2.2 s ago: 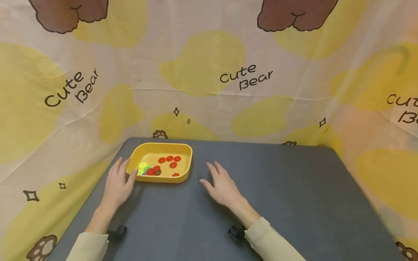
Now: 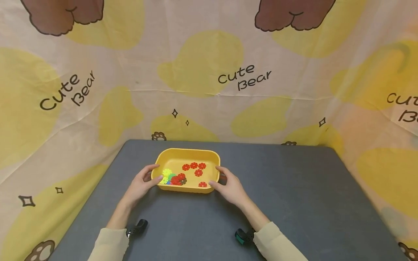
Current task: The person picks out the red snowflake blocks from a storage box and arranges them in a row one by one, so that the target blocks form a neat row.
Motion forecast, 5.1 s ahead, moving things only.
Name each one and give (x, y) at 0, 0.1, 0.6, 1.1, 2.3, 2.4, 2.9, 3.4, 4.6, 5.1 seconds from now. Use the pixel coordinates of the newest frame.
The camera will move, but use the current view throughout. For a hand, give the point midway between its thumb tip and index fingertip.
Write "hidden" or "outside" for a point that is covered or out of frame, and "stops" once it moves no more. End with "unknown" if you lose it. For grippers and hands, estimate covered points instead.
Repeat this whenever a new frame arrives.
yellow storage box: (186, 170) (189, 171) (194, 176) stops
red snowflake block: (181, 176) (181, 176) (181, 176) (181, 176) (181, 176) (181, 176) (181, 176) (187, 181) (188, 177) (192, 173)
left hand: (158, 172) (161, 174) (165, 179) stops
right hand: (210, 174) (213, 176) (219, 181) (224, 181) (201, 169) (197, 169) (186, 178) (183, 183) (184, 180) (189, 179)

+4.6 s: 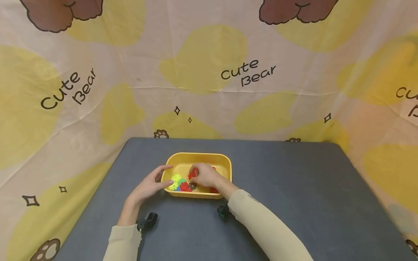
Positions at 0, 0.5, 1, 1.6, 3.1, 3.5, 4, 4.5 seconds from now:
red snowflake block: (192, 176) (196, 172) (217, 171) (239, 167) (252, 167) stops
right hand: (187, 178) (192, 178) (212, 174) (235, 168) (247, 159) (231, 159) (205, 165) (183, 175)

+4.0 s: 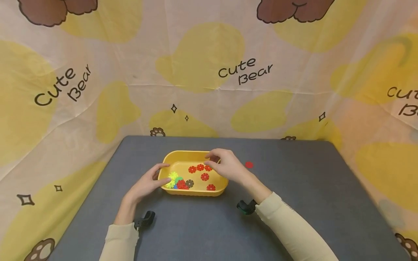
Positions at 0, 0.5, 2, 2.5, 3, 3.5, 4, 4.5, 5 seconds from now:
red snowflake block: (181, 184) (181, 184) (182, 182) (186, 177) (193, 174) (214, 166) (240, 158) (256, 162) (257, 164)
right hand: (202, 163) (180, 173) (178, 184) (180, 179) (189, 177) (208, 169) (237, 160) (254, 162) (255, 164)

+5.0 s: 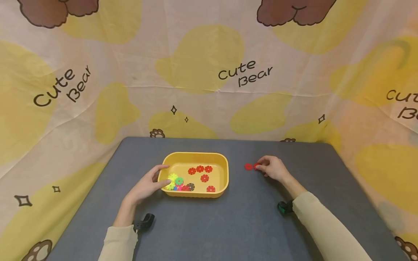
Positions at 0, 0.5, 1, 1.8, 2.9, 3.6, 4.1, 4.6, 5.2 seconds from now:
red snowflake block: (185, 188) (185, 188) (185, 188) (185, 188) (185, 188) (186, 186) (189, 175) (199, 170) (231, 160)
right hand: (254, 166) (250, 163) (230, 162) (197, 172) (180, 189) (181, 189) (183, 179) (195, 173) (227, 163)

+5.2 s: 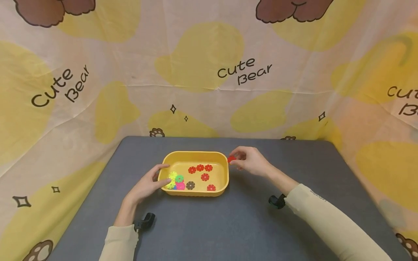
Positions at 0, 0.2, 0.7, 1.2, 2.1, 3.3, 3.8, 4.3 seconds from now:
red snowflake block: (231, 159) (244, 159) (262, 161) (266, 164) hidden (265, 166) stops
right hand: (227, 162) (239, 161) (258, 161) (262, 164) (253, 161) (207, 167) (199, 170) (197, 174)

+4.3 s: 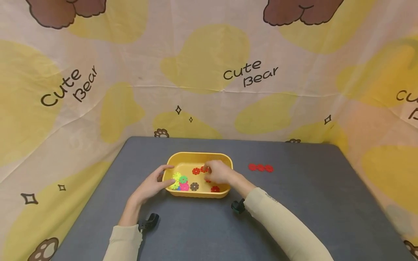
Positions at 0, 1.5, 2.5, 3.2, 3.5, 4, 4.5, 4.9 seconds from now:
red snowflake block: (208, 178) (200, 181) (205, 170) (233, 169) (248, 169) (272, 164) (279, 167) (278, 169)
right hand: (201, 175) (196, 182) (200, 173) (229, 171) (244, 171) (269, 165) (276, 167) (275, 169)

